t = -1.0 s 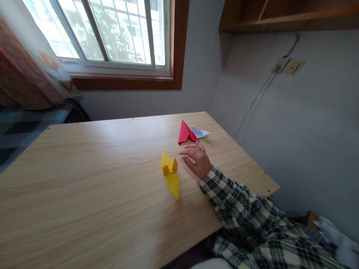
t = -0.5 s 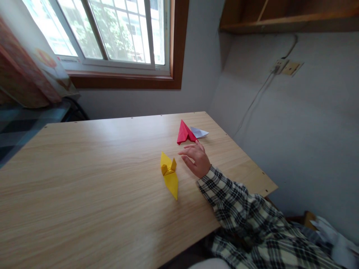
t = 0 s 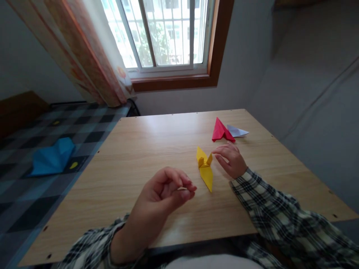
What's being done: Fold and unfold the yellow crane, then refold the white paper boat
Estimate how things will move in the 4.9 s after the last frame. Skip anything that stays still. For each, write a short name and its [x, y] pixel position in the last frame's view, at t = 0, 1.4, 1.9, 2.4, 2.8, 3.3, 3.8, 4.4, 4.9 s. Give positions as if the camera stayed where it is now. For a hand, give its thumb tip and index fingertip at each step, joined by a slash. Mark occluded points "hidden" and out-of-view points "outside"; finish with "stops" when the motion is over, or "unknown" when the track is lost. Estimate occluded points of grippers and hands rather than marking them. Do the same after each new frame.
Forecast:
yellow origami crane: [205, 167] [204, 162] [206, 162] [204, 163] [200, 160] [201, 169] [199, 169] [201, 152] [206, 145]
right hand: [216, 155]/[212, 154] [206, 159]/[212, 162] [207, 158]/[213, 162] [206, 157]/[210, 162] [200, 156]/[201, 159] [200, 165]/[202, 168] [200, 165]/[202, 168] [207, 148]/[203, 152] [213, 143]/[210, 145]

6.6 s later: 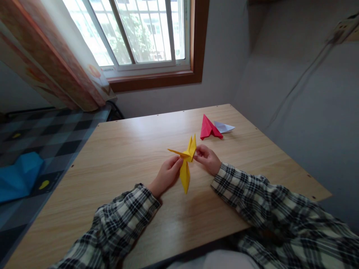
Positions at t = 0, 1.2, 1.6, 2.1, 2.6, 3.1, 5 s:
yellow origami crane: [187, 157] [185, 158] [183, 158] [184, 155] [187, 159] [187, 165] [190, 159]
right hand: [191, 156]/[191, 152] [190, 162]/[188, 159] [190, 164]/[187, 164] [190, 163]/[188, 162] [190, 157]/[189, 159] [188, 161]/[190, 165] [190, 153]/[190, 154]

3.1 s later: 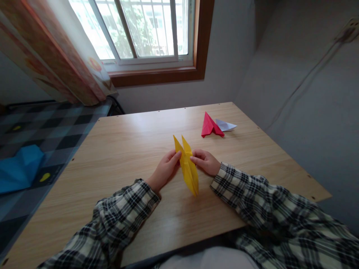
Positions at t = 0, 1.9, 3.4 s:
right hand: [189, 158]/[190, 162] [191, 150]/[190, 151] [191, 152]/[190, 154]

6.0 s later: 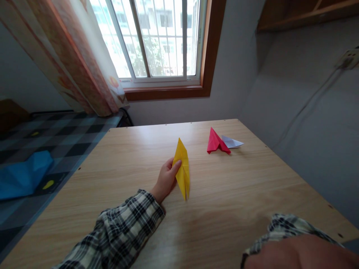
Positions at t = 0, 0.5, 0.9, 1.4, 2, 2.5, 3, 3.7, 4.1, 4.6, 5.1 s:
yellow origami crane: [182, 167] [182, 167] [184, 169] [185, 171] [185, 171] [185, 173] [186, 170] [188, 165] [190, 164] [179, 160] [179, 164]
left hand: [184, 161]/[185, 162] [184, 162]/[185, 162] [186, 164]/[187, 163] [186, 165]/[188, 164] [186, 165]/[188, 164] [186, 164]/[188, 166] [182, 160]/[186, 162] [181, 163]/[175, 151] [180, 173]/[189, 160] [176, 160]/[180, 157] [174, 157]/[176, 160]

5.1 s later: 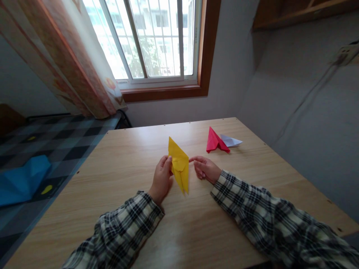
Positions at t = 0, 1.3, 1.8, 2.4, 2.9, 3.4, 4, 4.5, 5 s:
yellow origami crane: [179, 164] [184, 171] [186, 166] [187, 166] stops
left hand: [173, 157]/[175, 161] [189, 173]/[185, 162] [188, 173]/[177, 152] [184, 171]/[184, 156] [180, 168]/[180, 161] [182, 169]/[183, 160] [183, 171]/[188, 163] [184, 172]/[190, 163] [180, 171]/[187, 162]
right hand: [192, 161]/[188, 162] [186, 171]/[185, 170] [189, 164]/[189, 165] [189, 167]/[189, 168] [189, 165]/[189, 167] [191, 164]/[192, 166] [190, 165]/[192, 162] [188, 168]/[192, 165] [192, 161]/[193, 164]

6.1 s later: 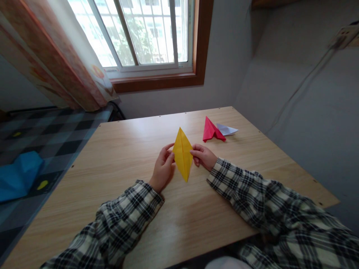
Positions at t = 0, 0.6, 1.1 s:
left hand: [175, 153]/[175, 145] [181, 157]/[176, 148] [180, 156]/[179, 155]

